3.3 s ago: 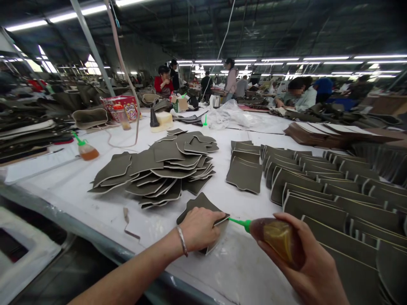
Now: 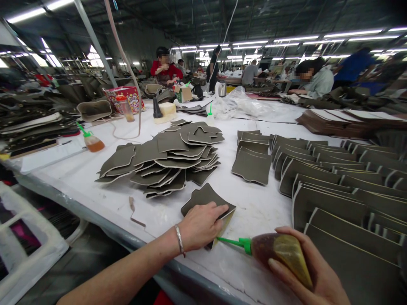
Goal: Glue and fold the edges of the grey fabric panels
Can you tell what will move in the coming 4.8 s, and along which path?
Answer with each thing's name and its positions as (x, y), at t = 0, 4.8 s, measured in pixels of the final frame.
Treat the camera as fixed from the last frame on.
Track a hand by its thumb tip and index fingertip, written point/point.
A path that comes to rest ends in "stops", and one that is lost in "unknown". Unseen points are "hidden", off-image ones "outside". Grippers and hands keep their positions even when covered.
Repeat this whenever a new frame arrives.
grey fabric panel: (208, 213) (254, 169)
left hand: (220, 219)/(230, 210) (222, 167)/(229, 168)

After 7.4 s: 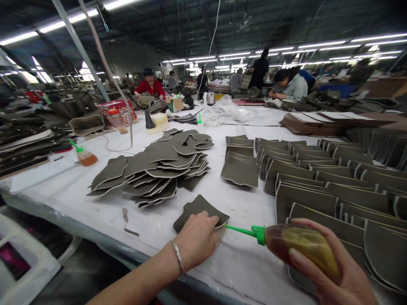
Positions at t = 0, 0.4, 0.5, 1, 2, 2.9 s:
amber glue bottle with green nozzle: (302, 251) (285, 247) (281, 246) (274, 247) (275, 243) (278, 242)

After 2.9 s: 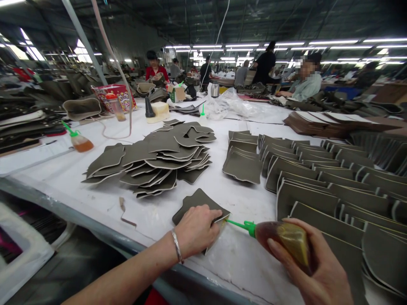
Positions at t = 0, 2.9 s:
amber glue bottle with green nozzle: (282, 241) (278, 252)
left hand: (213, 224)/(221, 223) (214, 220)/(223, 213)
right hand: (273, 238)/(284, 223) (272, 250)/(281, 233)

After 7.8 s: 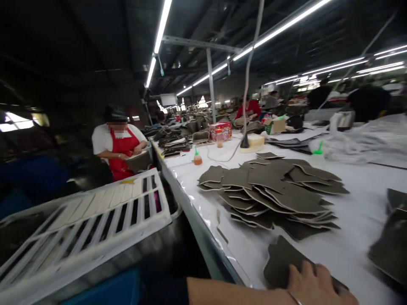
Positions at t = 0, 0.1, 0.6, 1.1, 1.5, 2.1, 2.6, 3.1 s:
grey fabric panel: (298, 274) (298, 274) (297, 276) (296, 280) (297, 281) (297, 280) (299, 284) (298, 285)

